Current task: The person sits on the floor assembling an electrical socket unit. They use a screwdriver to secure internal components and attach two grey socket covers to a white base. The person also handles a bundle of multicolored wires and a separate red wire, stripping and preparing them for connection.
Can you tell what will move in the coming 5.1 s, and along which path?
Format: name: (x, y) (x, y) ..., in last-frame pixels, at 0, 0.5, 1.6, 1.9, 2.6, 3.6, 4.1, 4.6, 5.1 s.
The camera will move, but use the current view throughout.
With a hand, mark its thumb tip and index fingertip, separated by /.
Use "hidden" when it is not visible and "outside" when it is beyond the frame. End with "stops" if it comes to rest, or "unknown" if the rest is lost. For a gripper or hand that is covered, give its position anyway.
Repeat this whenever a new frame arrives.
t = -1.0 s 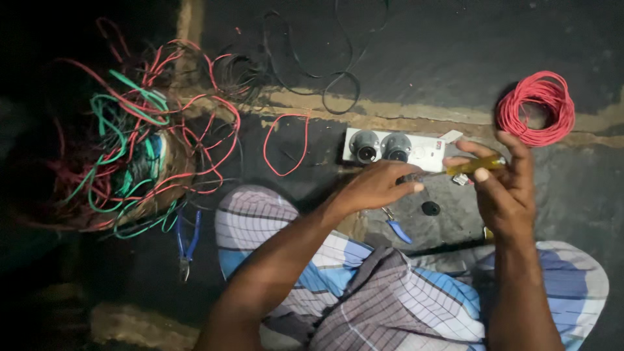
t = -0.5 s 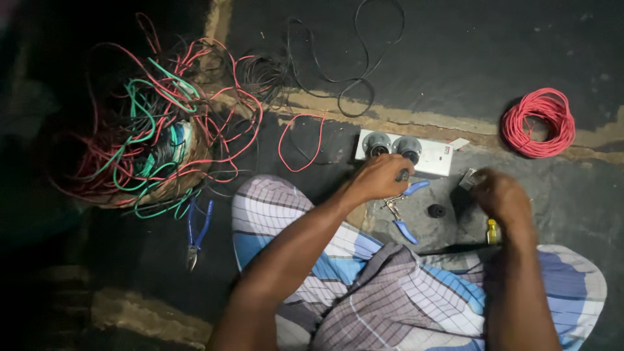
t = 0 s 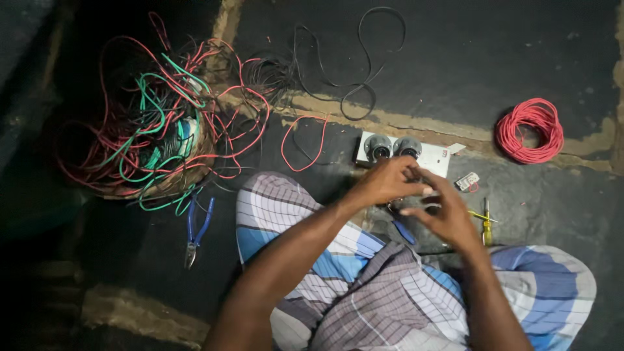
black plug body with metal pins: (415, 177) (432, 192) (433, 186) (439, 191) (374, 173) hidden hidden hidden (524, 237)
red and black twin wire: hidden (225, 131) (243, 117) (253, 83) (313, 162) (382, 98) (425, 189) (457, 257) (458, 239)
tangled bundle of multicolored wires: (156, 127) (156, 127) (156, 127) (154, 130) (143, 184) (125, 188) (144, 171) (162, 153) (154, 128)
left hand: (426, 191)/(418, 177) (295, 131)/(290, 127) (228, 108)/(225, 108) (247, 91)/(248, 88) (318, 161)/(334, 164) (212, 163)/(177, 127) (210, 157)/(185, 126) (223, 200)/(212, 170) (344, 252)/(344, 226)
right hand: (410, 207)/(425, 169) (434, 179)/(434, 175) (416, 186)/(415, 183) (421, 190)/(420, 188) (350, 181)/(350, 154) (595, 25)/(607, 35) unknown

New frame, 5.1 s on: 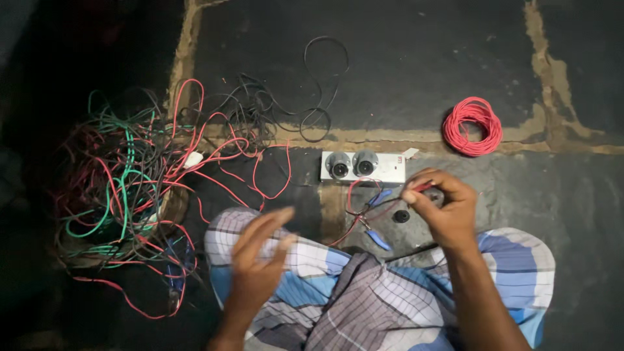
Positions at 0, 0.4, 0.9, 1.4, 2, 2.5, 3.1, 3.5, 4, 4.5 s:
black plug body with metal pins: (434, 196) (411, 160) hidden hidden hidden hidden hidden hidden (397, 182) hidden
round black plug cap: (401, 215) (401, 215) (401, 215) (385, 197) (386, 181) (398, 177) (388, 179) (391, 182) hidden hidden
red and black twin wire: (375, 208) (347, 188) (343, 187) (343, 189) (343, 188) (351, 189) (344, 192) (343, 196) (341, 192) (339, 201)
left hand: (289, 242)/(284, 218) (344, 155)/(353, 146) (342, 155)/(349, 151) (346, 160)/(350, 158) (356, 167)/(358, 164) (350, 151)/(358, 158) (353, 168)/(357, 171) (356, 171)/(357, 177) (355, 169)/(355, 169) (365, 171)/(364, 164)
right hand: (406, 194)/(412, 188) (405, 164)/(411, 151) (396, 193)/(395, 182) (391, 199)/(389, 184) (383, 185)/(381, 164) (398, 173)/(389, 165) (387, 183)/(388, 165) (381, 183)/(380, 173) (389, 175)/(388, 171) (380, 180)/(377, 177)

